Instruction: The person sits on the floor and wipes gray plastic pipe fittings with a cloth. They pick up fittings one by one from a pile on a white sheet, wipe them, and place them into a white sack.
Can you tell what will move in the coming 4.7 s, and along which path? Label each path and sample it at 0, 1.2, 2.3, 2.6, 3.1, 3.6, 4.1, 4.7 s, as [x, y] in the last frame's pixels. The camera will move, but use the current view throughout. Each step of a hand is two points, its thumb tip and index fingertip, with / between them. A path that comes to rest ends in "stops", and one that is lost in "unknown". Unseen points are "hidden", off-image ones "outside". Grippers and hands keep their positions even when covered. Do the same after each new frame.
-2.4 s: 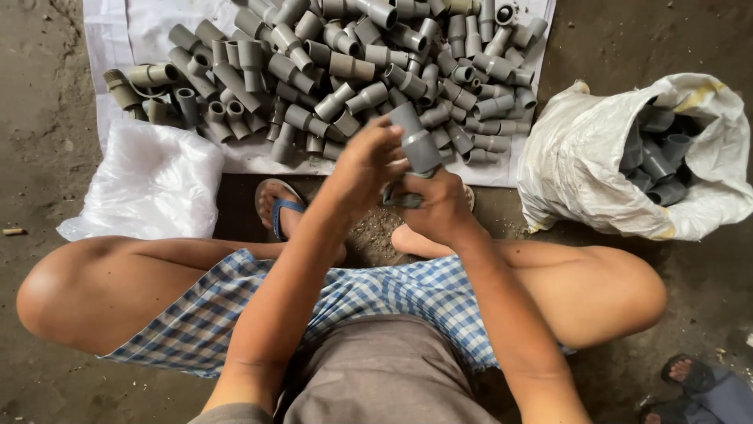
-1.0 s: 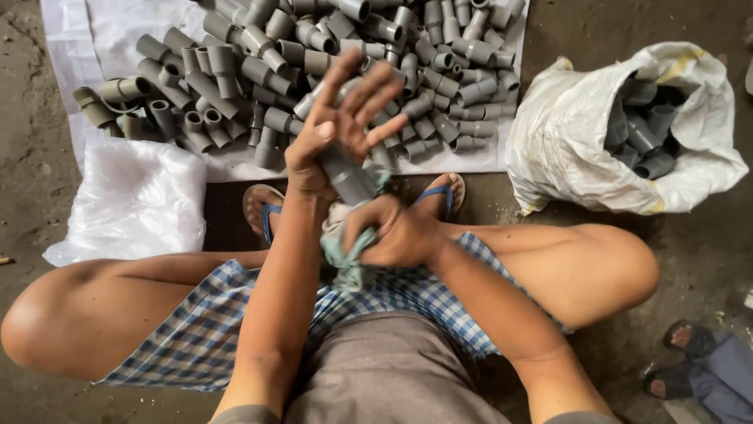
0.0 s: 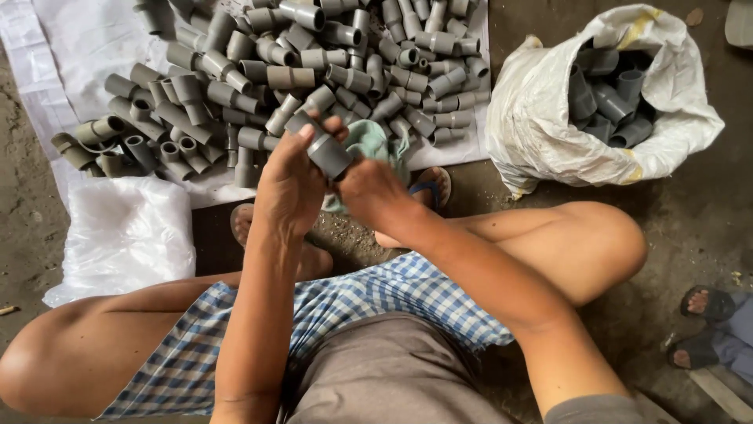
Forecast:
green and beige cloth: [374, 147] [360, 195] [393, 186] [395, 198] [375, 206] [380, 204] [354, 195] [375, 206]
gray plastic pipe fitting: [319, 144] [371, 212] [390, 175] [401, 171] [393, 178] [405, 157] [393, 181] [408, 164]
left hand: [310, 126]/[318, 112] [361, 183]/[365, 151] [374, 185]/[368, 154] [382, 191]/[368, 162] [382, 190]/[367, 163] [371, 177]/[355, 154] [353, 158]/[370, 181] [358, 175]/[356, 151]
right hand: [337, 186]/[345, 190] [370, 201]/[361, 165] [426, 126]/[415, 136] [422, 149]/[412, 151] [396, 159]/[386, 166] [411, 168]/[407, 166] [368, 206]/[382, 157] [388, 181]/[405, 142]

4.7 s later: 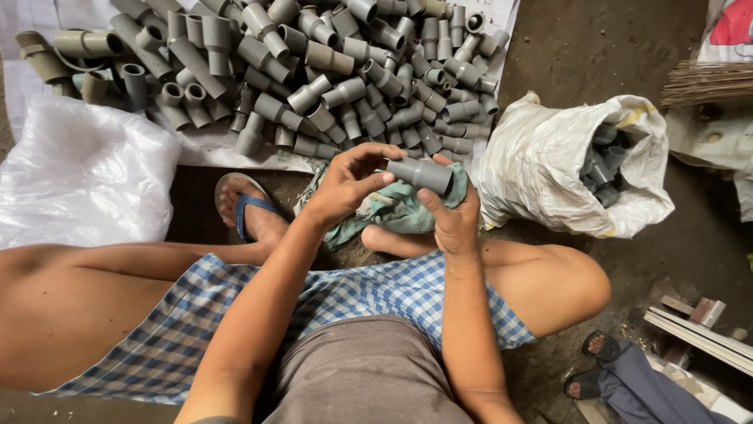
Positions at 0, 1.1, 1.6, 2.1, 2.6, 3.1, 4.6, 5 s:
green and beige cloth: [398, 208] [401, 209] [483, 199] [445, 188] [482, 179] [466, 183] [427, 168] [439, 129]
gray plastic pipe fitting: [420, 175] [412, 174] [617, 188] [631, 177] stops
left hand: [395, 175]/[399, 151] [398, 180]/[396, 150] [369, 147]/[378, 146] [387, 129]/[378, 129] [400, 97]/[390, 107] [402, 139]/[402, 141] [483, 129]/[462, 119] outside
right hand: [420, 188]/[441, 155] [420, 185]/[433, 160] [632, 213]/[601, 171] [481, 182]/[487, 153] [508, 174]/[524, 146] [507, 177]/[527, 147] [440, 91]/[421, 93] outside

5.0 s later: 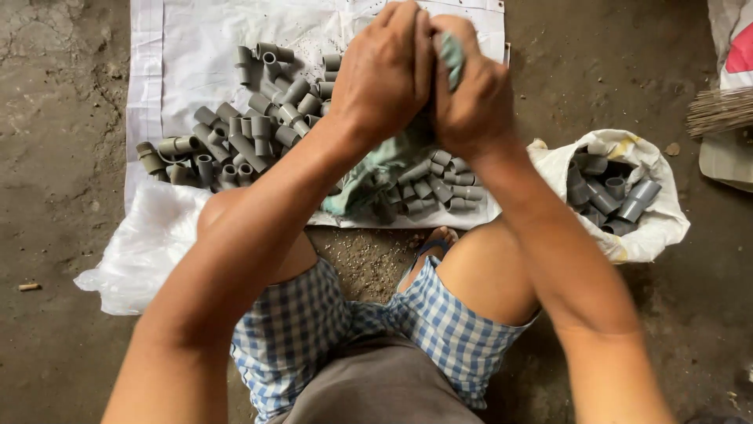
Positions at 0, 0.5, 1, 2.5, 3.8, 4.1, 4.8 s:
green and beige cloth: [388, 159] [423, 150] [375, 140] [397, 160] [417, 123] [429, 134] [431, 140]
gray plastic pipe fitting: hidden hidden [393, 98] [401, 97] [417, 77] [424, 102] [438, 100]
left hand: [425, 25]/[416, 45] [416, 87]/[400, 93] [357, 57]/[375, 81] [375, 40]/[370, 75] [429, 102]/[422, 80] [438, 132]/[427, 106] [419, 106]/[418, 87]
right hand: [435, 48]/[428, 40] [417, 79]/[422, 94] [422, 80]/[419, 58] [424, 134]/[420, 33] [416, 92]/[425, 60] [428, 55]/[422, 70] [459, 53]/[441, 83]

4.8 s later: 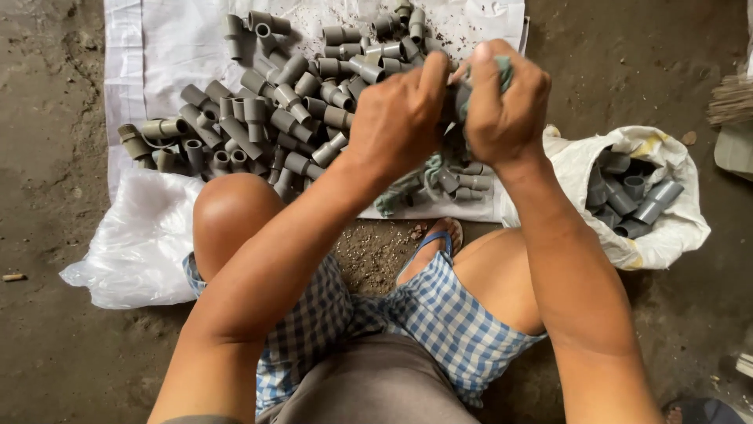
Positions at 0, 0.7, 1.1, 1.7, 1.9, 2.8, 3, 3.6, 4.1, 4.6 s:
green and beige cloth: [447, 147] [424, 161] [474, 113] [442, 157] [434, 151] [453, 156] [456, 158] [448, 113] [441, 126] [503, 85]
gray plastic pipe fitting: [456, 100] [433, 78] [398, 51] [436, 77] [446, 80] [453, 100] hidden hidden hidden [441, 55]
left hand: [433, 103]/[434, 83] [438, 47]/[415, 82] [379, 15]/[381, 49] [442, 56]/[436, 60] [420, 32]/[408, 71] [462, 106]/[458, 70] [467, 109]/[465, 82] [426, 65]/[430, 85] [426, 61]/[427, 71] [427, 45]/[447, 33]
right hand: [487, 50]/[461, 80] [488, 54]/[461, 63] [571, 31]/[537, 12] [450, 92]/[483, 12] [430, 102]/[461, 29] [468, 64]/[479, 55] [482, 67]/[476, 49] [436, 110]/[472, 33] [449, 120]/[454, 16] [577, 13]/[573, 8]

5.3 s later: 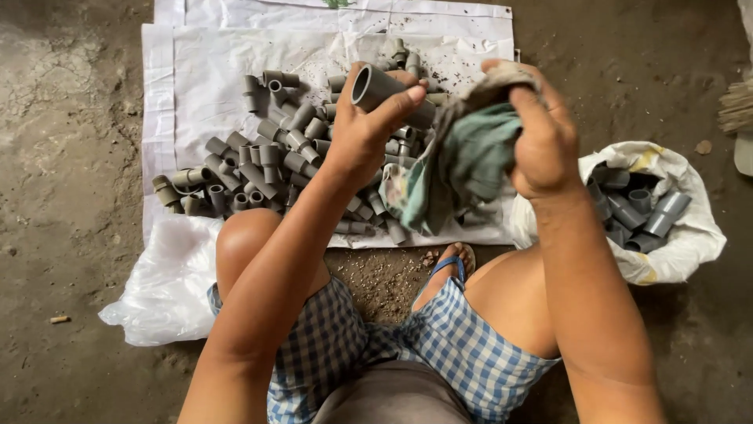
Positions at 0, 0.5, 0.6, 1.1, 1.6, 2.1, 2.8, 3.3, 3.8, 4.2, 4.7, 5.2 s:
green and beige cloth: [465, 147] [414, 131] [413, 146] [414, 191] [483, 146] [402, 219] [440, 203] [453, 173] [412, 136] [396, 183] [426, 192] [460, 169]
gray plastic pipe fitting: [391, 97] [375, 97] [384, 110] [392, 122] [398, 136] [428, 166] [438, 160] [433, 135] [368, 86] [387, 102] [417, 135] [526, 79]
left hand: [419, 95]/[400, 81] [387, 68]/[413, 93] [406, 81]/[420, 106] [415, 136]/[427, 121] [444, 158]/[438, 124] [413, 165]/[423, 149] [435, 183]/[437, 167] [455, 161]/[439, 158] [326, 56]/[374, 73] [421, 104]/[418, 92] [449, 154]/[446, 104] [405, 161]/[412, 105]
right hand: [502, 90]/[483, 71] [443, 136]/[441, 75] [432, 139]/[417, 88] [395, 157]/[385, 118] [529, 81]/[507, 63] [438, 213]/[418, 214] [427, 171]/[434, 163] [478, 83]/[464, 94] [417, 103]/[407, 81] [394, 141]/[400, 131] [421, 161]/[428, 126] [501, 81]/[489, 85]

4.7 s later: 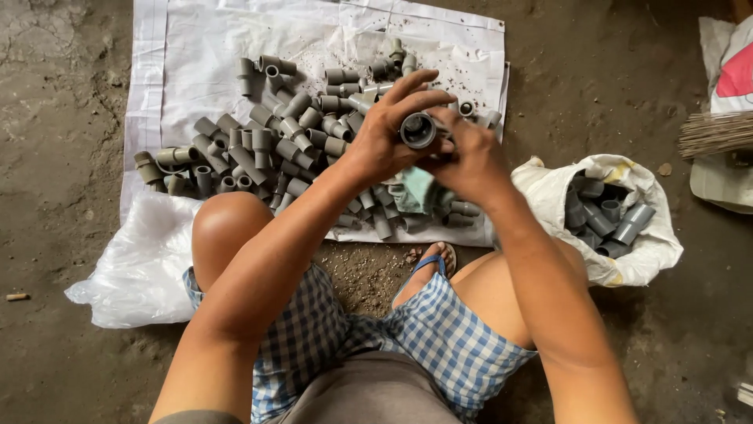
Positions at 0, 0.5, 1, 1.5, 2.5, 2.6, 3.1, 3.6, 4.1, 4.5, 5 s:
green and beige cloth: [421, 186] [455, 166] [448, 174] [448, 150] [448, 153] [445, 152] [442, 156] [436, 150] [442, 162] [452, 153] [438, 151]
gray plastic pipe fitting: [419, 130] [523, 86] [473, 107] [410, 94] [444, 119] [436, 113] [432, 110] [419, 120] [437, 118] [450, 113] [429, 96]
left hand: [449, 149]/[450, 101] [403, 155]/[414, 101] [443, 119]/[442, 93] [422, 92]/[413, 89] [427, 102]/[449, 96] [424, 95]/[451, 87] [441, 124]/[438, 84] [428, 138]/[430, 101] [433, 142]/[437, 96] [448, 107]/[454, 123] [416, 74]/[419, 113]
right hand: [420, 156]/[429, 122] [501, 86]/[488, 89] [443, 134]/[435, 121] [477, 112]/[478, 110] [465, 86]/[470, 74] [474, 90]/[472, 84] [453, 100]/[458, 99] [432, 121]/[433, 97] [437, 128]/[451, 97] [476, 90]/[469, 87] [475, 88]/[467, 66]

